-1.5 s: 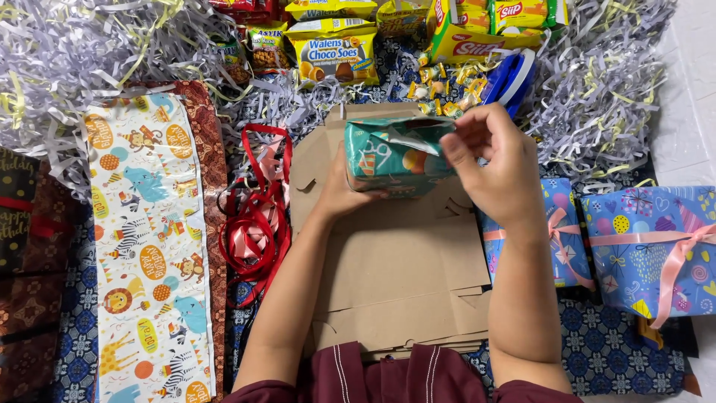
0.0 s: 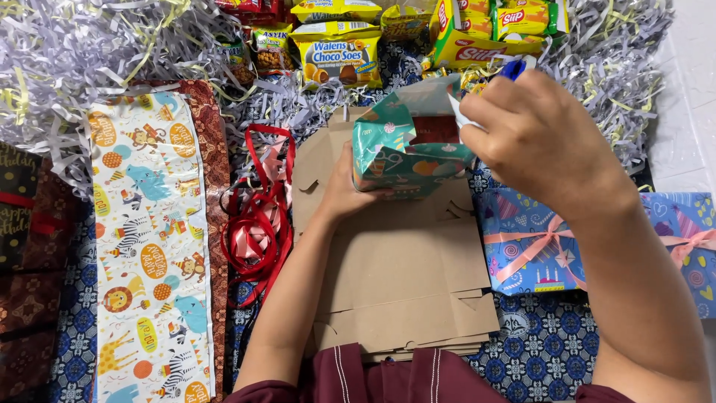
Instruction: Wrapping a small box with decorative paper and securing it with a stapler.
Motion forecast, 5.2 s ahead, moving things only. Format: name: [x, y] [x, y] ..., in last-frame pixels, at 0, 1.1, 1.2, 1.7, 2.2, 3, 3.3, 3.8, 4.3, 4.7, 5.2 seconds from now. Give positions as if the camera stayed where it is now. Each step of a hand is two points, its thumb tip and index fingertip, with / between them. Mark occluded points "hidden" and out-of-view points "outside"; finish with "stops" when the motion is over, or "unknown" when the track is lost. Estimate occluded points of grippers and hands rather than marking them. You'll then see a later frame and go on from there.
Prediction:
box wrapped in teal patterned paper: [408, 151] [410, 157] [408, 158] [394, 155] [415, 142] [415, 156] [416, 147] [417, 146] [418, 144] [418, 145] [408, 139]
left hand: [391, 192]/[367, 140] [398, 193]/[366, 143] [398, 195]/[368, 146] [397, 191]/[376, 154] [398, 194]/[367, 151] [396, 206]/[369, 143] [397, 199]/[368, 147] stops
right hand: [493, 110]/[497, 146] [392, 128]/[413, 101] [403, 128]/[413, 103] [353, 167]/[386, 106] [432, 185]/[430, 187] [412, 111]/[359, 61] [403, 97]/[387, 41] [450, 121]/[474, 68] [475, 131]/[463, 70] [499, 165]/[473, 172] [427, 190]/[439, 189]

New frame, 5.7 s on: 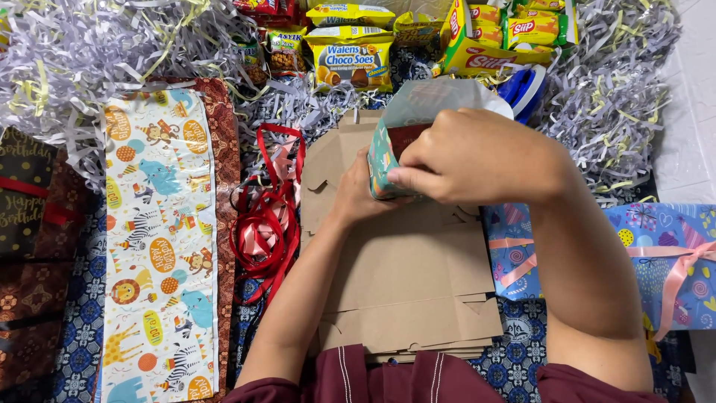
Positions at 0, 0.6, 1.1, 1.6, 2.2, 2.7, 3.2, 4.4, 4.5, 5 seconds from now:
box wrapped in teal patterned paper: [409, 137] [421, 158] [427, 151] [429, 148] [438, 147] [436, 148] [440, 147] [432, 149] stops
left hand: [409, 200]/[376, 150] [408, 202]/[376, 150] [407, 201]/[377, 150] [406, 200]/[378, 151] [376, 212]/[338, 140] [398, 203]/[356, 136] [397, 186]/[376, 131] [400, 180]/[417, 147] [406, 180]/[418, 147] [386, 108]/[374, 84]
right hand: [392, 178]/[434, 184] [439, 123]/[402, 129] [456, 99]/[441, 82] [479, 92]/[465, 78] [533, 169]/[554, 126] [480, 187]/[514, 147] [472, 176]/[493, 140] [479, 169]/[456, 148] [480, 162]/[452, 150] [516, 122]/[518, 100]

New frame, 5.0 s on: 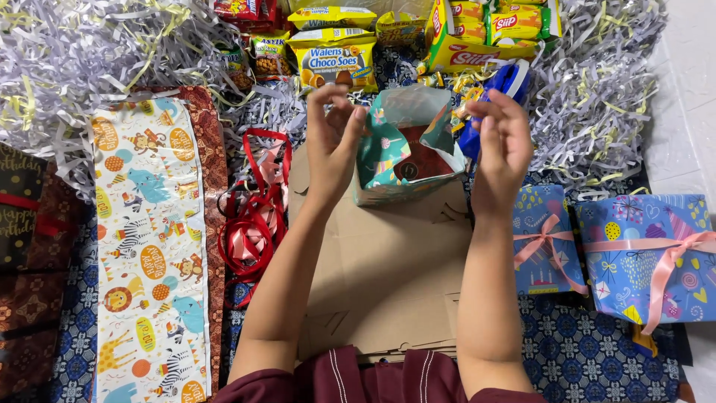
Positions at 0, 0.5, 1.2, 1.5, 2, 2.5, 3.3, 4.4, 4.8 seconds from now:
box wrapped in teal patterned paper: [409, 153] [409, 152] [410, 154] [410, 154] [409, 150] [424, 160] [410, 162] [405, 170] [400, 167]
left hand: [359, 110]/[346, 87] [399, 113]/[398, 96] [391, 101]/[406, 84] [398, 97]/[404, 81] [349, 113]/[386, 118] [396, 201]/[381, 183] [359, 193]/[392, 166] [410, 141]/[400, 145] [353, 148]/[364, 92]
right hand: [488, 120]/[490, 98] [428, 105]/[423, 93] [424, 103]/[420, 89] [415, 103]/[420, 89] [395, 221]/[417, 214] [430, 210]/[462, 168] [460, 176]/[447, 173] [412, 166]/[411, 169] [416, 160]/[414, 158]

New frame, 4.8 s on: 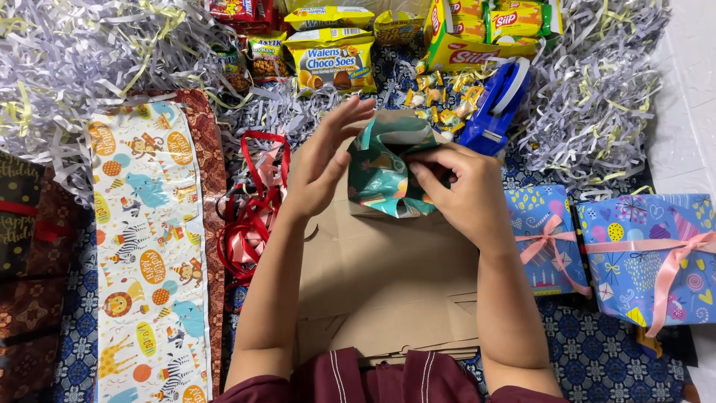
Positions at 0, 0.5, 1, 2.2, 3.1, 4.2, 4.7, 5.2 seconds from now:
box wrapped in teal patterned paper: [397, 170] [395, 171] [398, 172] [401, 165] [401, 169] [395, 185] [394, 182] [398, 180]
left hand: [347, 154]/[358, 96] [370, 146]/[378, 124] [370, 144]/[379, 123] [370, 142]/[389, 109] [393, 135]/[392, 110] [367, 158]/[389, 163] [344, 169]/[387, 166] [384, 210]/[390, 170]
right hand: [413, 163]/[411, 162] [401, 158]/[423, 169] [404, 131]/[404, 115] [445, 122]/[422, 93] [418, 129]/[422, 111] [419, 178]/[394, 157] [435, 177]/[395, 160] [443, 185]/[399, 155]

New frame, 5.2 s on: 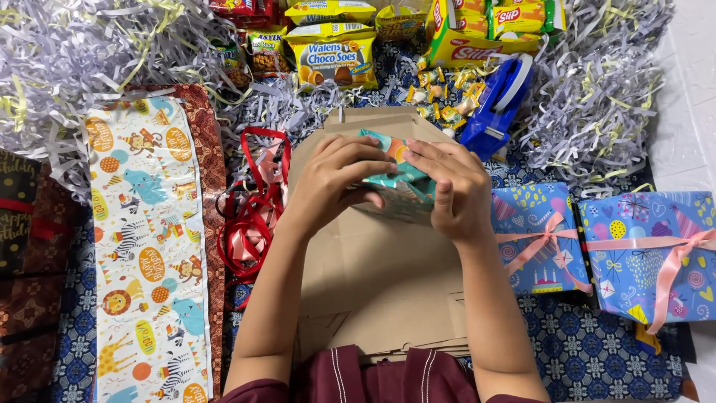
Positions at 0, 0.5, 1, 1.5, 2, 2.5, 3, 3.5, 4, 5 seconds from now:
box wrapped in teal patterned paper: [402, 177] [399, 182] [402, 170] [402, 168] [398, 165] [398, 165] [396, 163] [398, 166] [400, 157] [387, 159]
left hand: [387, 208]/[393, 167] [377, 165]/[382, 156] [376, 142]/[389, 124] [378, 122]/[393, 107] [382, 126]/[392, 117] [383, 110]/[394, 94] [383, 113]/[400, 99] [387, 142]/[399, 130] [395, 178]/[406, 146] [394, 183]/[388, 192]
right hand: [448, 182]/[402, 152] [407, 213]/[412, 178] [391, 213]/[386, 171] [390, 203]/[391, 177] [392, 185]/[390, 175] [390, 185]/[382, 170] [396, 184]/[386, 175] [392, 191]/[387, 169] [397, 185]/[410, 186] [418, 158]/[401, 166]

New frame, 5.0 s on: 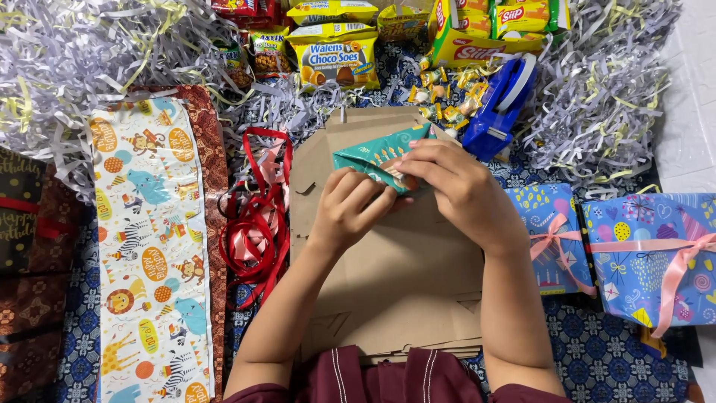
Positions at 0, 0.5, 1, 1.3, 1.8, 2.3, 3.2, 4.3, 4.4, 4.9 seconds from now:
left hand: [395, 185]/[389, 193] [397, 183]/[389, 185] [386, 181]/[383, 189] [392, 174]/[388, 170] [392, 197]/[391, 173] [386, 186]/[387, 190] [399, 182]/[405, 178] [397, 187]/[402, 185] stops
right hand: [419, 159]/[402, 167] [401, 161]/[398, 165] [403, 171]/[395, 177] [406, 175]/[398, 179] [413, 188]/[396, 183] [419, 168]/[403, 174] [419, 176]/[408, 179] [496, 128]/[496, 127] [498, 124]/[497, 124] [491, 143]/[494, 142]

